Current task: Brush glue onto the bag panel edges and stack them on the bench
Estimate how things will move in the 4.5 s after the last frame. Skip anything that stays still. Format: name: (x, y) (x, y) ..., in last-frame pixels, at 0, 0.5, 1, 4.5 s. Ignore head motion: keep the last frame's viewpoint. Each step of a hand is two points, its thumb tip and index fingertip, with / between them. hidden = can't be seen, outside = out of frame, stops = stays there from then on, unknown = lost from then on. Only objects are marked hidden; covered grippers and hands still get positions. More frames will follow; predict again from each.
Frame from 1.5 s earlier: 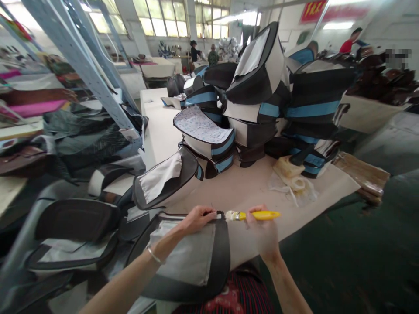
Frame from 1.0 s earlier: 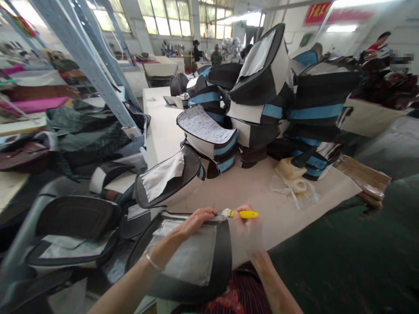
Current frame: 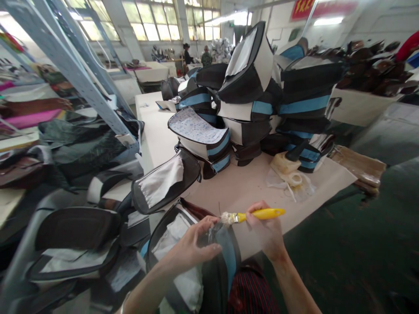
yellow-handled glue brush: (253, 215) (251, 232) (249, 225) hidden
black bag panel with blue stripe and white pocket: (191, 260) (191, 260) (191, 260) (166, 133)
left hand: (221, 246)/(226, 232) (223, 249)/(226, 231) (216, 249)/(223, 230) (152, 144)/(155, 141)
right hand: (248, 214)/(250, 217) (248, 225)/(249, 229) (247, 222)/(247, 223) unknown

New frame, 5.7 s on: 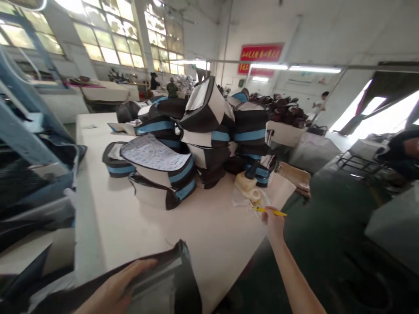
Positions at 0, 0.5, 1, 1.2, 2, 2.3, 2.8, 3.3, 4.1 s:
yellow-handled glue brush: (270, 212) (264, 196) (257, 195) (250, 198) (178, 251) (201, 242) (199, 241) (192, 247) (203, 238)
blue-striped bag panel with floral lining: (154, 283) (163, 264) (171, 247) (167, 267) outside outside outside stops
right hand: (267, 203)/(266, 208) (260, 188)/(261, 191) (257, 190)/(258, 196) (242, 197)/(243, 197) (171, 254)/(175, 257) (191, 242)/(195, 244) (196, 234)/(200, 235) (188, 244)/(191, 247) (198, 233)/(200, 237)

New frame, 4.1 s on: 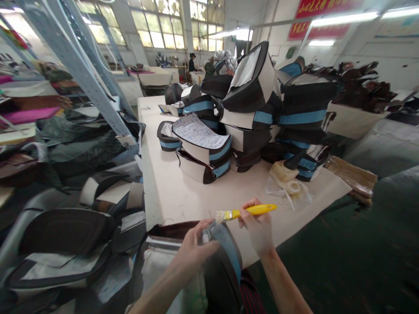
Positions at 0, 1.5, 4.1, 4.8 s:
yellow-handled glue brush: (245, 212) (211, 229) (303, 188) (236, 213)
left hand: (220, 243)/(222, 232) (143, 267)/(146, 253) unknown
right hand: (241, 206)/(242, 211) (205, 227)/(203, 227) (299, 184)/(300, 187) (232, 213)/(234, 216)

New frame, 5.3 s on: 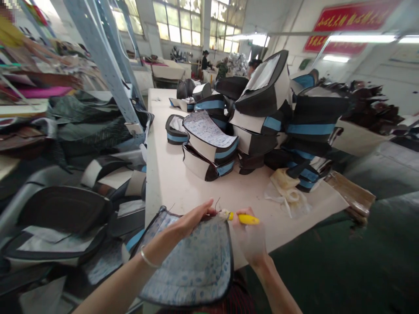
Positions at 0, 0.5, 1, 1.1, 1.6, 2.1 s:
yellow-handled glue brush: (238, 217) (269, 218) (260, 216) (252, 217) (248, 214) (243, 221)
left hand: (213, 202)/(218, 219) (234, 224)/(228, 226) (230, 227)/(227, 223) (229, 229)/(225, 223) (222, 239)/(222, 223) (220, 239)/(221, 223)
right hand: (237, 216)/(237, 219) (266, 212)/(266, 216) (258, 212)/(258, 215) (252, 212)/(251, 216) (244, 208)/(244, 211) (241, 214)/(240, 218)

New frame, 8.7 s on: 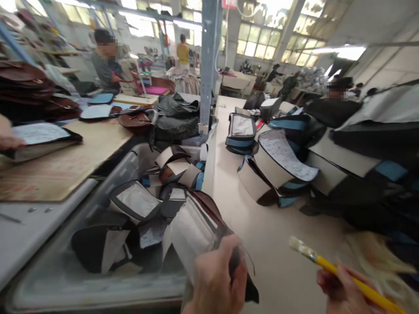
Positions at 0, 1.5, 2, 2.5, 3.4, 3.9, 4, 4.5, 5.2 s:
yellow-handled glue brush: (340, 274) hidden hidden outside outside outside outside outside outside
black bag panel with brown lining: (206, 244) (284, 267) (285, 277) (287, 295) (266, 309) (268, 308) (270, 311) (263, 303) (279, 312)
left hand: (242, 260)/(244, 248) (312, 285)/(310, 288) unknown

